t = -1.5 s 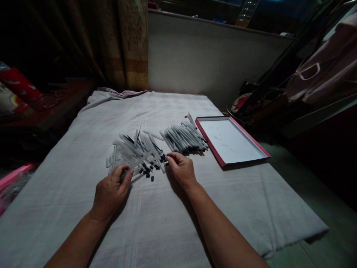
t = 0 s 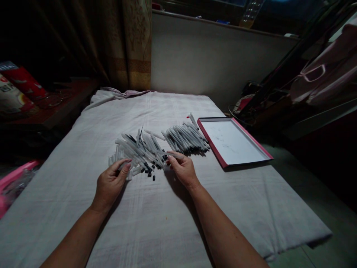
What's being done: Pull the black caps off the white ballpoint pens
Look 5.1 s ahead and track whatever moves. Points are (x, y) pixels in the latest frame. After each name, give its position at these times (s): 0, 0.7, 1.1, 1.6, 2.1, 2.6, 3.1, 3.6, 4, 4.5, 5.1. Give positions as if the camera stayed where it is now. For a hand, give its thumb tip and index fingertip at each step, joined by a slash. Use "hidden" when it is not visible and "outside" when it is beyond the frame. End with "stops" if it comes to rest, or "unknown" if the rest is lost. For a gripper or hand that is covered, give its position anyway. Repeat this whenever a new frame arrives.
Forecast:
left hand: (130, 164)/(129, 161) (129, 166)/(129, 158) (131, 168)/(132, 164) (133, 170)/(135, 166) (134, 169)/(131, 153) (147, 180)/(145, 176) (142, 176)/(140, 173) (141, 177)/(140, 174) stops
right hand: (166, 156)/(164, 154) (167, 158)/(164, 157) (189, 149)/(188, 148) (190, 148)/(189, 148) (175, 152)/(173, 158) (166, 154)/(168, 161) (165, 156)/(165, 160) (165, 159)/(164, 156) (165, 160)/(166, 157) (166, 160)/(166, 159) (167, 161)/(168, 161)

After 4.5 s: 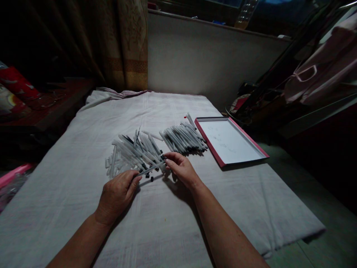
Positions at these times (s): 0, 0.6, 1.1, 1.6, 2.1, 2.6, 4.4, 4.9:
white ballpoint pen: (150, 169) (150, 171) (147, 172) (148, 172) (150, 172) (132, 171) (160, 150) hidden
small black pen cap: hidden (166, 163) (171, 155) (168, 159) hidden hidden hidden hidden
left hand: (140, 179)/(139, 176) (141, 179)/(140, 178) (140, 177)/(138, 190) (140, 178)/(138, 188) (141, 179)/(138, 189) (135, 173)/(132, 175) (126, 165)/(126, 159) (124, 167)/(126, 161)
right hand: (164, 161)/(164, 159) (165, 162)/(166, 161) (172, 158)/(171, 156) (170, 161)/(165, 161) (166, 159)/(166, 164) (180, 148)/(180, 149) (169, 155)/(166, 149) (172, 155)/(168, 153)

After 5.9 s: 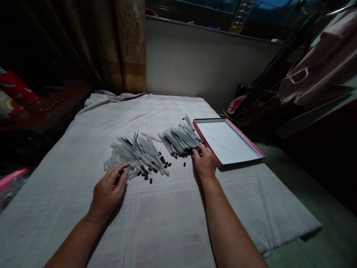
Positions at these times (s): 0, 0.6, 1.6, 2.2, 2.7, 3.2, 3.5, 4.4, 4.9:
white ballpoint pen: hidden (175, 138) (153, 160) (159, 160) (154, 162) (152, 163) (149, 165) (142, 163) (146, 164)
left hand: (128, 173)/(129, 165) (128, 173)/(129, 165) (142, 163)/(142, 160) (150, 164)/(149, 166) (146, 166)/(144, 164) (142, 167)/(140, 165) (140, 170)/(137, 167) (131, 168)/(129, 175) (132, 169)/(129, 174)
right hand: (194, 150)/(195, 147) (189, 148)/(186, 152) (171, 152)/(172, 167) (174, 153)/(171, 157) (171, 157)/(166, 157) (167, 159)/(164, 158) (166, 160)/(162, 159) (169, 159)/(166, 158) (167, 160)/(163, 161)

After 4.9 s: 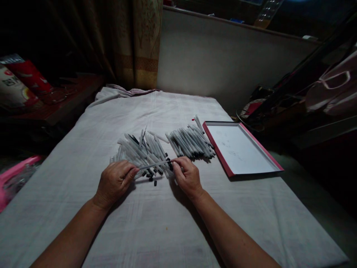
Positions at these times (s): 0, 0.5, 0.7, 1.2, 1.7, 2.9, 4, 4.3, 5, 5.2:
white ballpoint pen: (152, 165) (124, 156) (124, 158) (154, 171) (154, 165) hidden hidden hidden hidden hidden
white ballpoint pen: hidden hidden hidden hidden hidden hidden (175, 146) (154, 169) stops
thin pen refill: hidden (173, 149) (166, 151) (187, 167) hidden hidden hidden hidden hidden hidden
left hand: (137, 170)/(134, 174) (122, 159)/(119, 160) (122, 158)/(121, 158) (144, 174)/(146, 170) (129, 167)/(126, 181) (128, 161)/(130, 156) (130, 162)/(131, 154) (145, 175)/(144, 163) (146, 175)/(144, 174) (146, 175)/(144, 174)
right hand: (174, 163)/(169, 163) (189, 152)/(186, 153) (181, 156)/(178, 155) (168, 163)/(169, 176) (178, 158)/(176, 169) (194, 154)/(191, 152) (194, 154)/(189, 155) (174, 161)/(172, 172) (171, 166)/(165, 164) (171, 164)/(167, 163)

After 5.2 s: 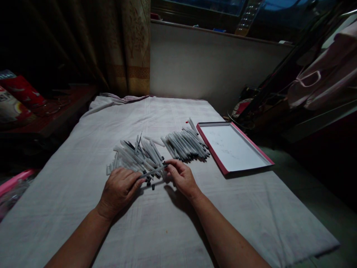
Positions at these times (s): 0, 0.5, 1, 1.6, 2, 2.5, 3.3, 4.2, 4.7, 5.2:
white ballpoint pen: (151, 173) (152, 173) (152, 173) (148, 174) (145, 175) (145, 175) (120, 163) (151, 176) (168, 154) (157, 153)
left hand: (143, 179)/(142, 179) (144, 180)/(142, 179) (144, 180)/(142, 179) (140, 179)/(136, 183) (138, 178)/(136, 178) (139, 179)/(137, 177) (119, 168)/(118, 165) (143, 181)/(145, 174) (121, 172)/(119, 184) (127, 168)/(127, 159)
right hand: (167, 166)/(164, 166) (168, 166)/(166, 169) (167, 167)/(165, 169) (169, 168)/(166, 167) (169, 167)/(166, 167) (172, 166)/(166, 165) (186, 154)/(185, 154) (163, 165)/(166, 181) (177, 158)/(177, 163) (164, 160)/(160, 156)

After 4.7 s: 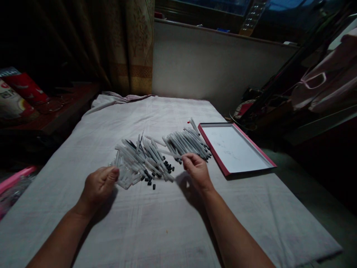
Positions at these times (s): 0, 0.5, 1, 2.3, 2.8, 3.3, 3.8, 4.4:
white ballpoint pen: (170, 154) (158, 153) hidden hidden hidden hidden hidden hidden
white ballpoint pen: hidden hidden hidden (195, 143) (159, 175) stops
left hand: (123, 170)/(120, 183) (128, 167)/(129, 158) (122, 164)/(125, 159) (121, 165)/(125, 159) (150, 182)/(150, 173) (148, 181)/(146, 181) (149, 183)/(145, 186) (149, 183)/(145, 187)
right hand: (179, 157)/(179, 163) (166, 160)/(161, 155) (177, 156)/(174, 156) (207, 152)/(206, 151) (173, 166)/(174, 176) (169, 170)/(166, 173) (170, 172)/(166, 168) (169, 170)/(169, 172)

